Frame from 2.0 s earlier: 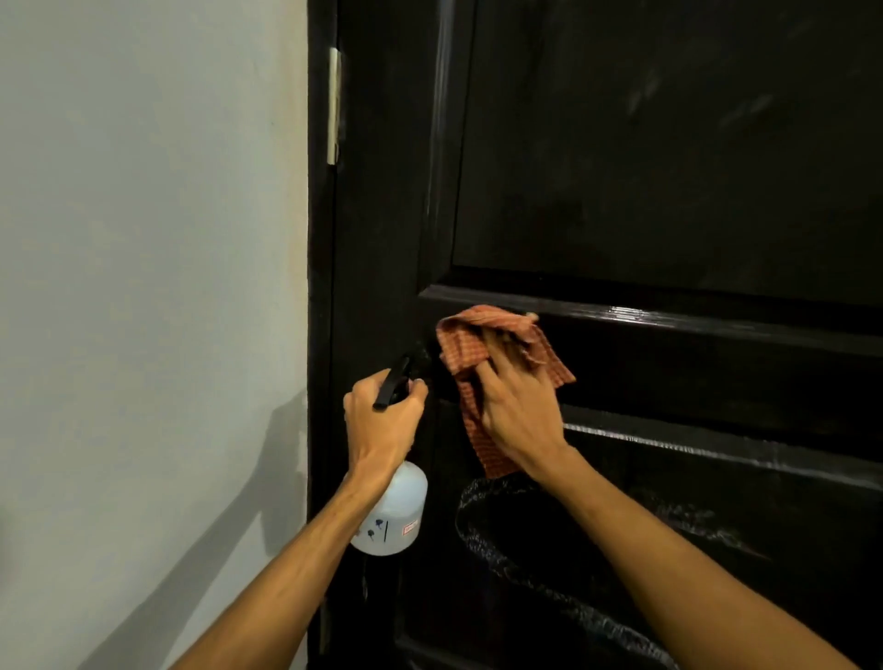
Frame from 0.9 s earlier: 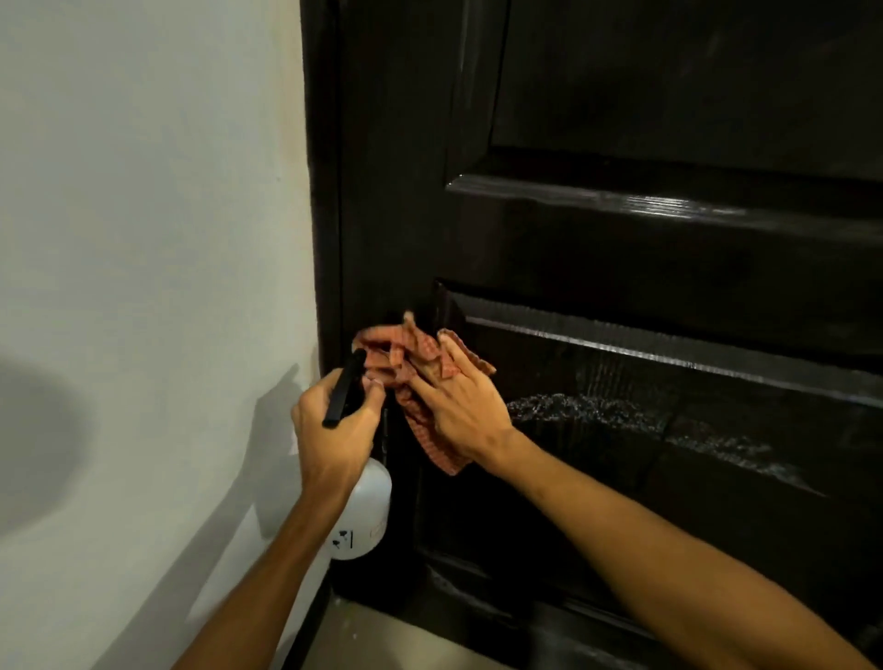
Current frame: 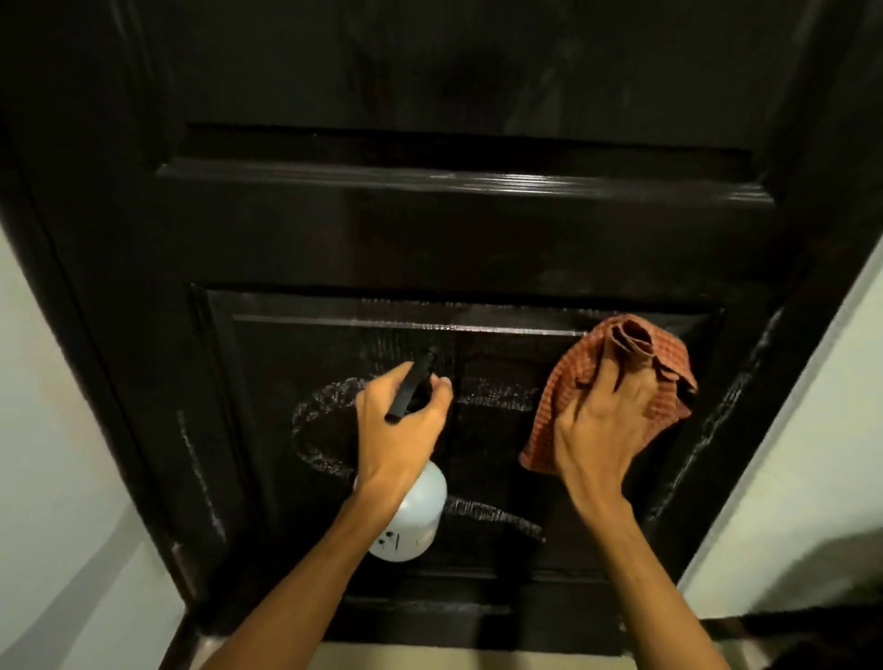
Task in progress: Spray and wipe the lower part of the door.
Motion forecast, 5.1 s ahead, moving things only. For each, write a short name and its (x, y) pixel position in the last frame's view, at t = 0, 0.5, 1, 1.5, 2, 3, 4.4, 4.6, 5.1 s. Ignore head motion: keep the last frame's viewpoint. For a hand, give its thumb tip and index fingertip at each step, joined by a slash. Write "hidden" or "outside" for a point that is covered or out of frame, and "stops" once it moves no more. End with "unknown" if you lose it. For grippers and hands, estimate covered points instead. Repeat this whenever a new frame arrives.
translucent spray bottle with black trigger: (411, 492) (505, 475) (425, 475) (271, 485) (180, 504) (571, 469) (702, 432) (696, 415) (647, 369)
orange checkered cloth: (610, 387) (625, 371) (522, 352) (419, 360) (310, 366) (665, 345) (789, 224) (807, 234) (751, 212)
left hand: (442, 378)/(440, 400) (541, 363)/(533, 381) (449, 359)/(444, 378) (288, 365)/(287, 386) (196, 376)/(193, 393) (592, 358)/(593, 369) (712, 318)/(725, 332) (717, 295)/(718, 314) (675, 233)/(676, 251)
right hand: (588, 396)/(616, 352) (624, 362)/(631, 322) (499, 359)/(492, 319) (415, 357)/(423, 319) (290, 367)/(277, 328) (635, 338)/(635, 317) (780, 197)/(802, 156) (757, 214)/(859, 140) (728, 184)/(738, 150)

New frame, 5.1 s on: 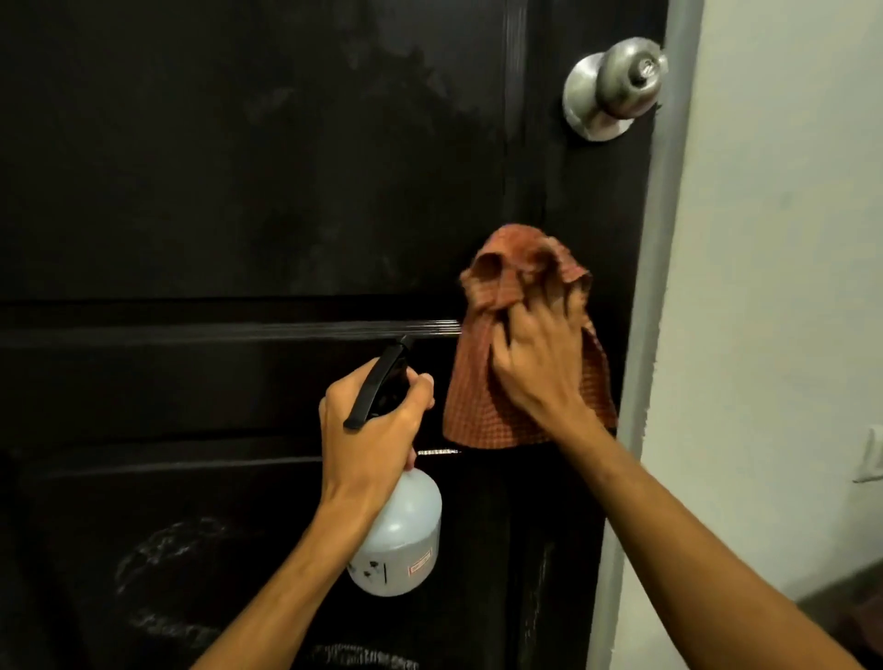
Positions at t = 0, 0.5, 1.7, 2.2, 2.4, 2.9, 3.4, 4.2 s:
translucent spray bottle with black trigger: (400, 511) (104, 637) outside outside outside outside outside outside
orange checkered cloth: (524, 338) (377, 414) outside outside outside (106, 661) (177, 521) (345, 541)
left hand: (422, 377)/(423, 393) (148, 471)/(145, 494) outside outside outside outside outside outside
right hand: (498, 319)/(507, 289) (332, 401)/(353, 362) outside outside outside (105, 661)/(101, 627) (189, 550)/(179, 509) (352, 561)/(337, 506)

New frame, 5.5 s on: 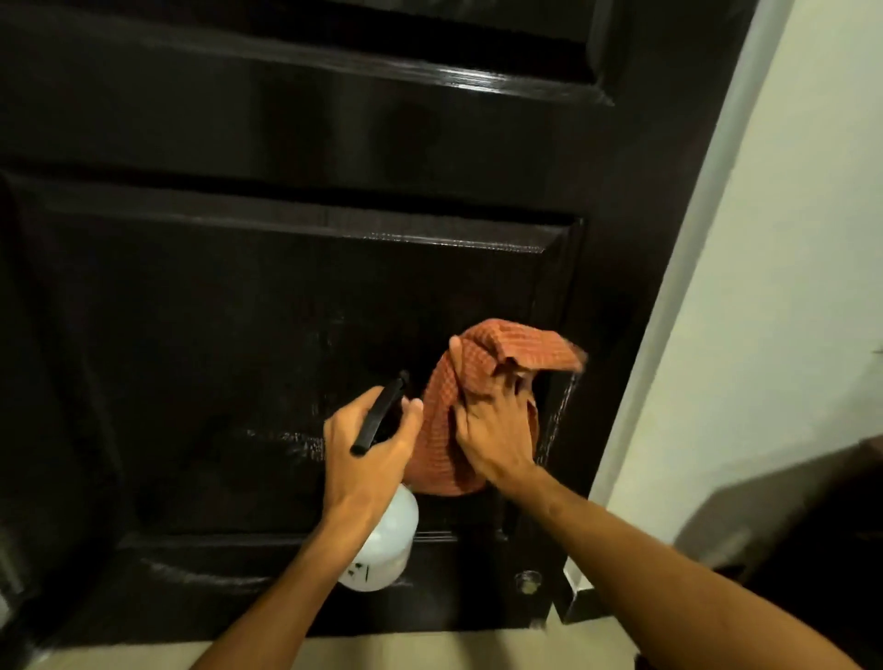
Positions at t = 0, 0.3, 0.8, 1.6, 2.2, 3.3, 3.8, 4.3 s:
translucent spray bottle with black trigger: (382, 519) (422, 497) (466, 486) (479, 474) (432, 555) (146, 636) outside outside
orange checkered cloth: (480, 398) (511, 366) (571, 396) (540, 365) (537, 432) (316, 401) (231, 469) (166, 523)
left hand: (415, 400)/(413, 421) (454, 379)/(448, 403) (530, 377)/(518, 396) (530, 360)/(520, 382) (476, 449)/(470, 465) (196, 498)/(188, 523) (126, 548)/(120, 570) (9, 591)/(5, 592)
right hand: (455, 399)/(461, 338) (486, 368)/(513, 319) (542, 383)/(592, 335) (519, 366)/(523, 344) (513, 429)/(541, 382) (298, 415)/(303, 383) (241, 500)/(213, 470) (179, 539)/(151, 516)

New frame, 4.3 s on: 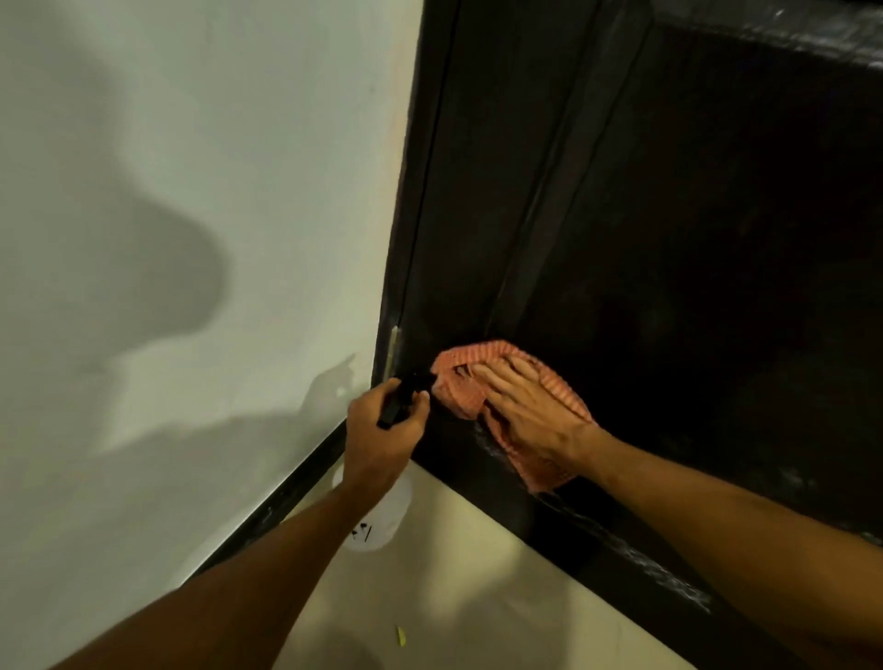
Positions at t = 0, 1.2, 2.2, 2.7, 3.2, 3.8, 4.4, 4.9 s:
translucent spray bottle with black trigger: (381, 495) (390, 560) (456, 610) (501, 617) (570, 653) (565, 646) (530, 621) (520, 617)
orange checkered cloth: (508, 401) (508, 458) (542, 489) (641, 602) (715, 626) outside (614, 579) (588, 564)
left hand: (425, 397)/(422, 396) (442, 455)/(439, 454) (524, 519)/(524, 520) (587, 536)/(561, 524) (674, 588)/(637, 559) (662, 579)/(639, 574) (623, 556)/(593, 529) (617, 554)/(579, 526)
right hand: (515, 421)/(497, 387) (539, 508)/(492, 452) (574, 528)/(550, 491) (679, 646)/(654, 609) outside/(728, 640) outside (642, 586)/(630, 573) (612, 567)/(606, 558)

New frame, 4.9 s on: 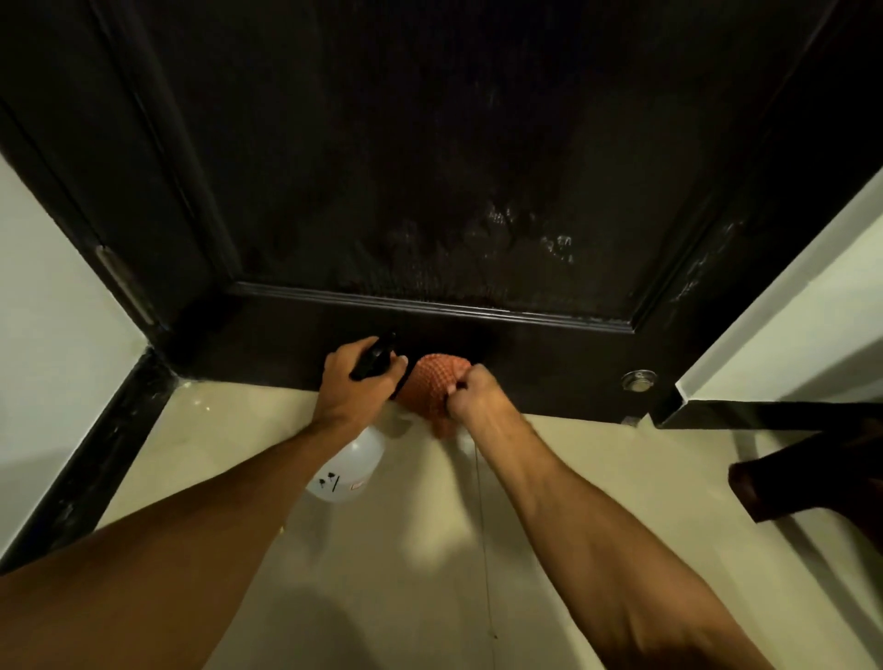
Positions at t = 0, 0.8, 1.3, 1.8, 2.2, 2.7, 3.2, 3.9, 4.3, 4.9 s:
translucent spray bottle with black trigger: (349, 450) (403, 438) (455, 431) (481, 424) (496, 419) (422, 421) (378, 419) (342, 406) (401, 398) (496, 381)
orange checkered cloth: (436, 387) (535, 400) (649, 295) (653, 341) (643, 327) (566, 287) (453, 296) (555, 200) (565, 274) (764, 201)
left hand: (405, 356)/(386, 354) (458, 349)/(453, 357) (511, 341)/(503, 351) (543, 341)/(534, 352) (554, 333)/(545, 345) (473, 329)/(465, 341) (421, 312)/(414, 325) (374, 297)/(370, 319) (442, 300)/(437, 315) (546, 279)/(535, 299)
right hand: (452, 377)/(451, 374) (578, 385)/(572, 387) (605, 346)/(637, 281) (661, 333)/(714, 322) (654, 323)/(697, 291) (563, 292)/(576, 254) (462, 301)/(459, 257) (567, 219)/(589, 166) (582, 284)/(616, 228) (751, 223)/(806, 168)

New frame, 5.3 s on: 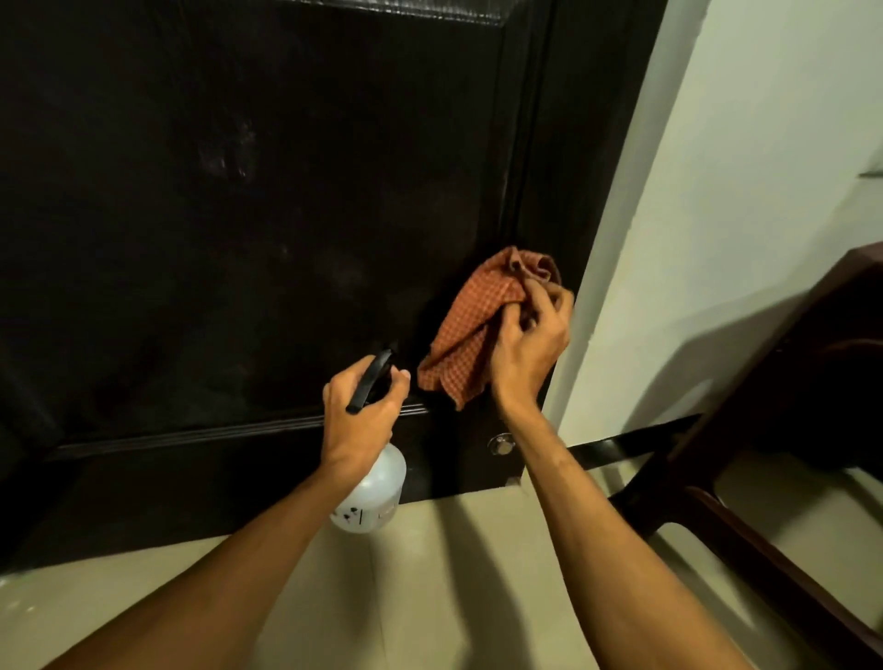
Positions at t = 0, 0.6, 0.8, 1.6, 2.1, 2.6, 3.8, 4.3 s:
translucent spray bottle with black trigger: (371, 474) (359, 472) (338, 480) (220, 542) (84, 589) outside (158, 562) (326, 511)
orange checkered cloth: (490, 318) (500, 289) (449, 414) (361, 320) (179, 368) (20, 394) (319, 440) (453, 421)
left hand: (402, 370)/(396, 387) (391, 371)/(385, 387) (368, 377)/(365, 393) (253, 416)/(249, 437) (113, 456)/(102, 474) (11, 489)/(3, 469) (187, 436)/(182, 455) (358, 408)/(351, 428)
right hand: (515, 301)/(518, 273) (498, 288)/(522, 250) (467, 407)/(481, 364) (362, 340)/(362, 305) (199, 377)/(184, 344) (34, 411)/(41, 369) (344, 419)/(358, 410) (472, 404)/(484, 392)

